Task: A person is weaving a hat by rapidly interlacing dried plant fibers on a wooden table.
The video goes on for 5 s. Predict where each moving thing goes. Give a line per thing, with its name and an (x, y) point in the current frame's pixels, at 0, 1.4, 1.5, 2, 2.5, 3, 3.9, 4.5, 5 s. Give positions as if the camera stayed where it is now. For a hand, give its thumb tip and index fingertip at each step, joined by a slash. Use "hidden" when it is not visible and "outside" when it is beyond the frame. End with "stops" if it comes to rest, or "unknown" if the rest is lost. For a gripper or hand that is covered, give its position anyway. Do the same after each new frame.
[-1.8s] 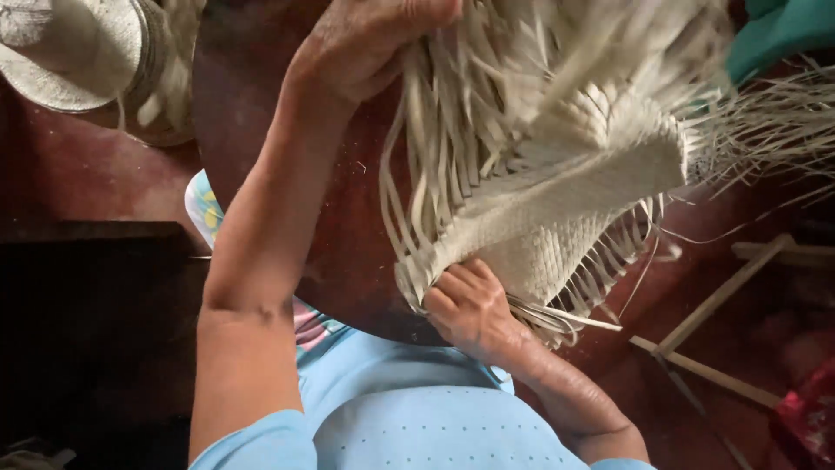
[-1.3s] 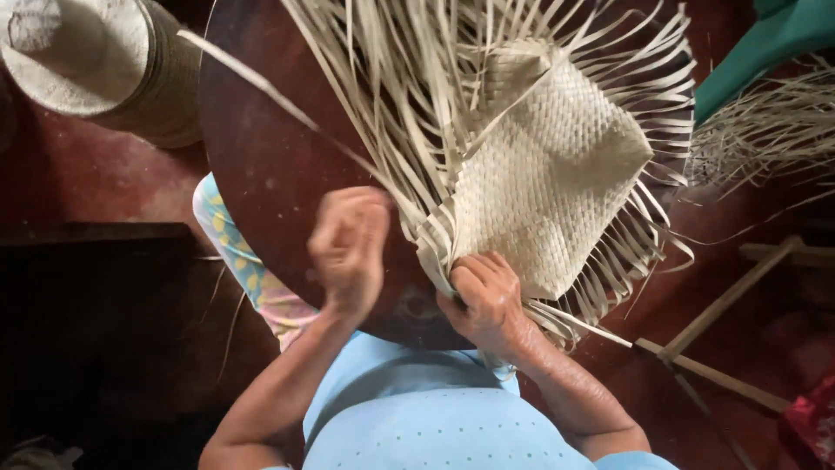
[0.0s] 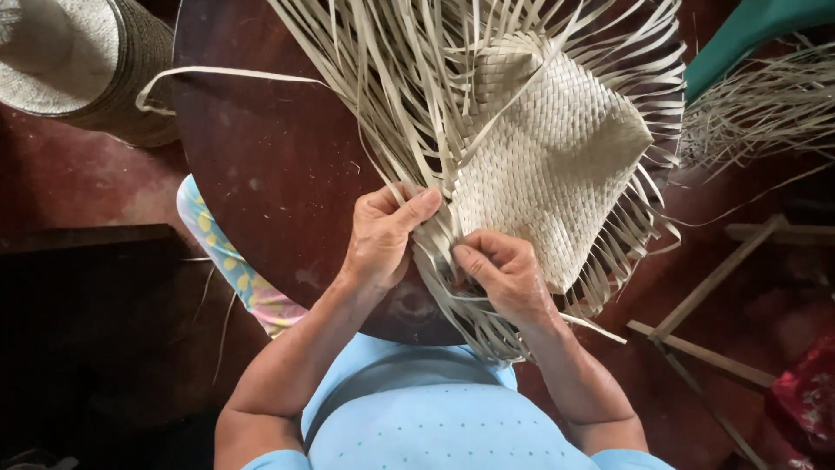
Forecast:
left hand: (440, 194)/(435, 203) (454, 203)/(439, 189) (450, 202)/(436, 188) (450, 197)/(441, 191) (446, 199)/(430, 176) (454, 186)/(444, 188) (431, 164)/(431, 206) (434, 316)/(429, 294) (422, 231)/(408, 234)
right hand: (452, 248)/(451, 266) (448, 209)/(448, 184) (451, 209)/(443, 176) (453, 216)/(447, 183) (452, 199)/(448, 176) (432, 190)/(438, 186) (449, 225)/(453, 261) (449, 247)/(447, 265) (447, 252)/(449, 264)

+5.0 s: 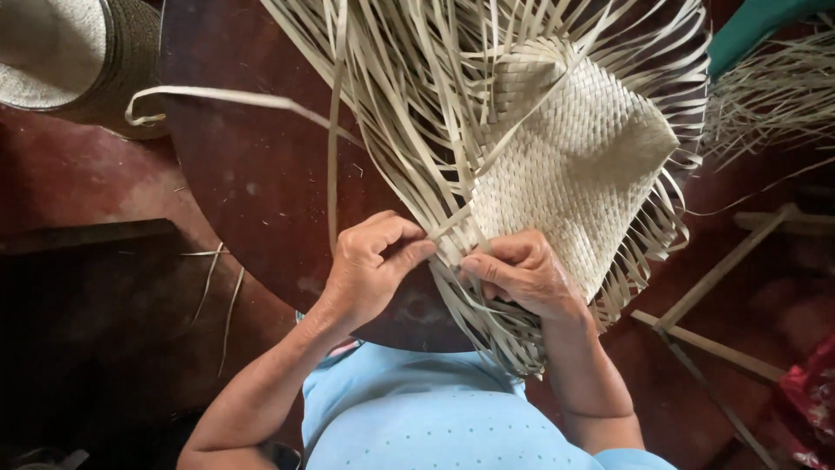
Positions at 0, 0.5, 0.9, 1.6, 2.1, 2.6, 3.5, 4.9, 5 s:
left hand: (438, 243)/(423, 246) (435, 238)/(435, 245) (436, 242)/(434, 250) (442, 252)/(444, 258) (438, 231)/(433, 233) (441, 232)/(437, 245) (444, 227)/(444, 229) (445, 223)/(446, 238) (438, 224)/(439, 243)
right hand: (462, 263)/(464, 274) (464, 257)/(469, 275) (494, 237)/(495, 230) (444, 234)/(441, 239) (435, 226)/(429, 229) (430, 216)/(425, 222) (477, 253)/(487, 273) (480, 232)/(466, 224) (464, 209)/(460, 211)

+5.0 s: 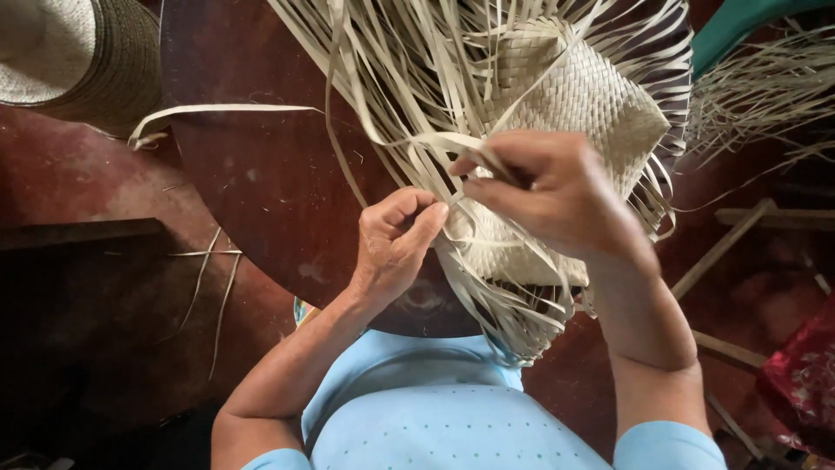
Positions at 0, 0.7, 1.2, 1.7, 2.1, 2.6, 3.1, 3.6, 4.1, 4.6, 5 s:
left hand: (441, 206)/(441, 225) (453, 198)/(451, 212) (453, 202)/(445, 220) (455, 203)/(445, 222) (459, 202)/(456, 218) (454, 198)/(442, 220) (468, 192)/(467, 205) (470, 192)/(470, 197) (469, 192)/(468, 211) (461, 181)/(462, 198) (461, 189)/(457, 205)
right hand: (468, 186)/(464, 188) (481, 276)/(492, 272) (479, 230)/(492, 243) (484, 198)/(466, 201) (510, 198)/(491, 166) (471, 202)/(465, 190) (522, 229)/(537, 235) (496, 220)/(492, 225) (508, 202)/(507, 197) (480, 168)/(480, 182) (473, 176)/(485, 184)

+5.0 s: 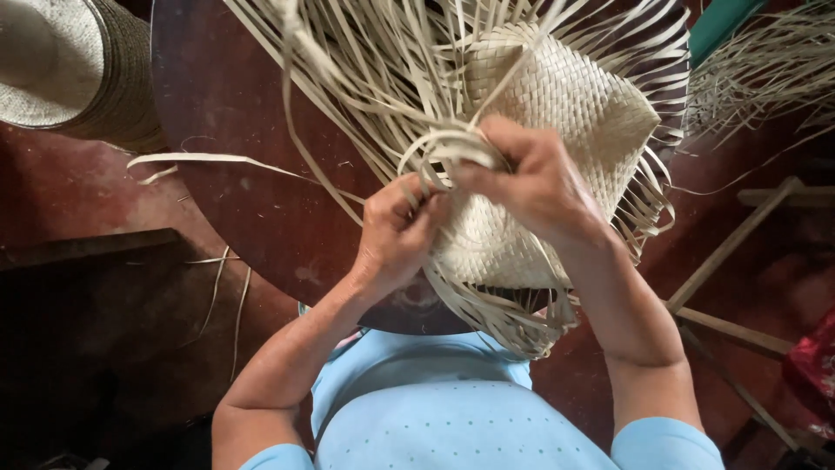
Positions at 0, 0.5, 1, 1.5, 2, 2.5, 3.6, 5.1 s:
left hand: (444, 195)/(440, 211) (444, 192)/(430, 212) (449, 187)/(452, 197) (457, 189)/(451, 198) (366, 89)/(369, 97) (351, 174)/(354, 186) (448, 171)/(434, 177) (399, 235)/(384, 222)
right hand: (453, 182)/(467, 189) (504, 299)/(534, 230) (445, 411)/(394, 391) (465, 238)/(463, 209) (483, 252)/(487, 269) (467, 251)/(487, 265) (423, 219)/(420, 204) (449, 234)/(456, 251)

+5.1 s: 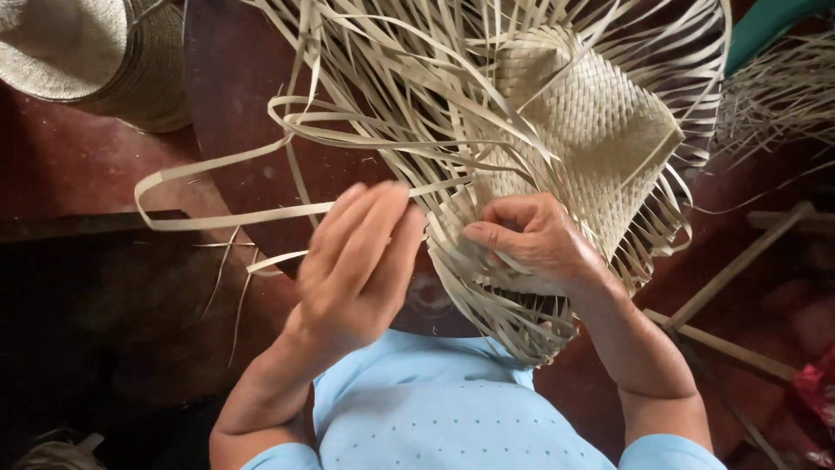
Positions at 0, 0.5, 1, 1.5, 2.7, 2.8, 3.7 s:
left hand: (422, 230)/(410, 215) (425, 200)/(425, 208) (437, 211)/(433, 224) (436, 214)/(434, 226) (444, 205)/(447, 217) stops
right hand: (468, 234)/(473, 251) (456, 235)/(477, 239) (549, 159)/(574, 116) (433, 193)/(428, 196) (438, 184)/(429, 182) (446, 205)/(442, 205) (436, 257)/(448, 255)

